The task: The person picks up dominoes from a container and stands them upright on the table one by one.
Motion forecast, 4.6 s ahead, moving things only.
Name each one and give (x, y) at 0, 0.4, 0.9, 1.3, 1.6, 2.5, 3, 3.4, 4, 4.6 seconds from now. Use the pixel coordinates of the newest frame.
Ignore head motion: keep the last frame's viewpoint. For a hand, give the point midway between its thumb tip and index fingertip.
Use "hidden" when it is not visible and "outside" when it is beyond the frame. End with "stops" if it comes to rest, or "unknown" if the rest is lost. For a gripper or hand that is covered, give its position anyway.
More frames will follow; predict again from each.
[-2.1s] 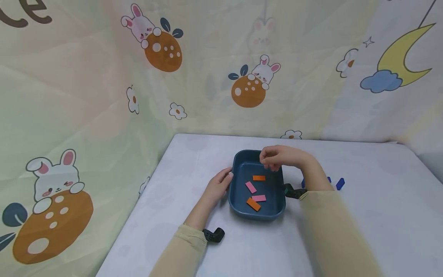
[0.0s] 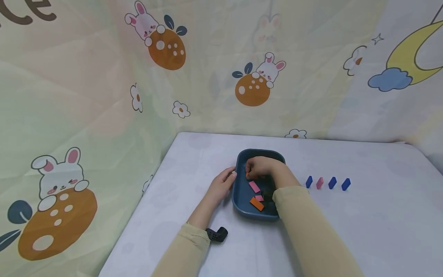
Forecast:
orange domino: (248, 175) (248, 175) (250, 167) (254, 162) (261, 158) (314, 168) (343, 174) (361, 180) (360, 185) (360, 185)
right hand: (249, 177) (249, 177) (251, 170) (255, 160) (262, 156) (317, 167) (349, 174) (368, 180) (366, 185) (365, 185)

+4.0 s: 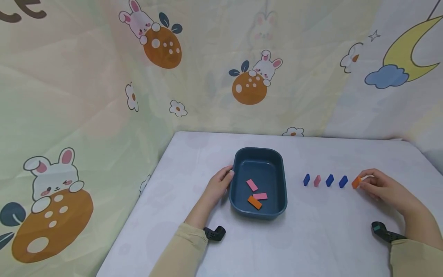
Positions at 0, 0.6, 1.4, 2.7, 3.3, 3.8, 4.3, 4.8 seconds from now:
right hand: (362, 182) (362, 182) (362, 180) (265, 173) (252, 183) stops

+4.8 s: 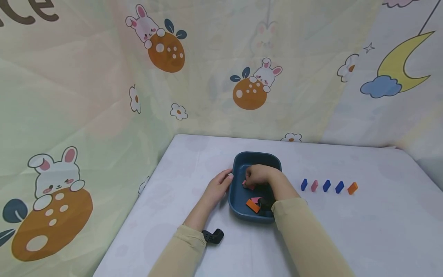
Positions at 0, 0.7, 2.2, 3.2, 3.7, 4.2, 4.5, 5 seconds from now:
pink domino: (247, 185) (253, 166) (309, 200) stops
right hand: (248, 186) (254, 169) (312, 203) (313, 203) (315, 200) (303, 188) (281, 179) (255, 185)

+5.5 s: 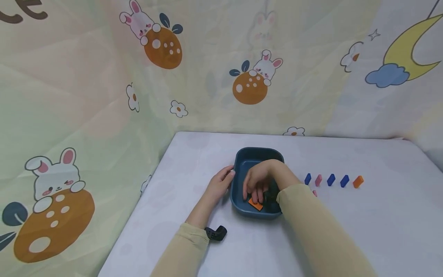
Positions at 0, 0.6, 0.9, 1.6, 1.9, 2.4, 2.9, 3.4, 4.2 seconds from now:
pink domino: hidden hidden hidden hidden hidden (250, 176) (247, 177) (247, 177) (247, 168)
orange domino: (256, 205) (257, 206) (257, 205) (254, 201) (251, 186) stops
right hand: (249, 195) (248, 193) (247, 192) (245, 190) (244, 174) (248, 172) (247, 177) (248, 179) (249, 169)

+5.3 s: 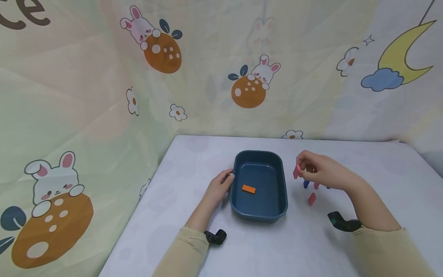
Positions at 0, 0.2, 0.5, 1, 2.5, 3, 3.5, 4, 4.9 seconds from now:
pink domino: (296, 172) (309, 176) (325, 182) (324, 194) (322, 198) stops
right hand: (299, 172) (313, 176) (330, 183) (329, 195) (329, 193) (310, 181) (273, 171) (250, 178) (246, 188)

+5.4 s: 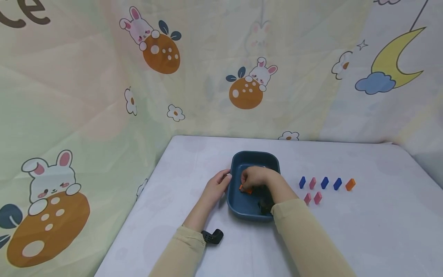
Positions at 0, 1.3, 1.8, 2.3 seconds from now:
orange domino: (246, 189) (257, 169) (298, 175) (332, 193)
right hand: (245, 190) (260, 168) (301, 175) (337, 193)

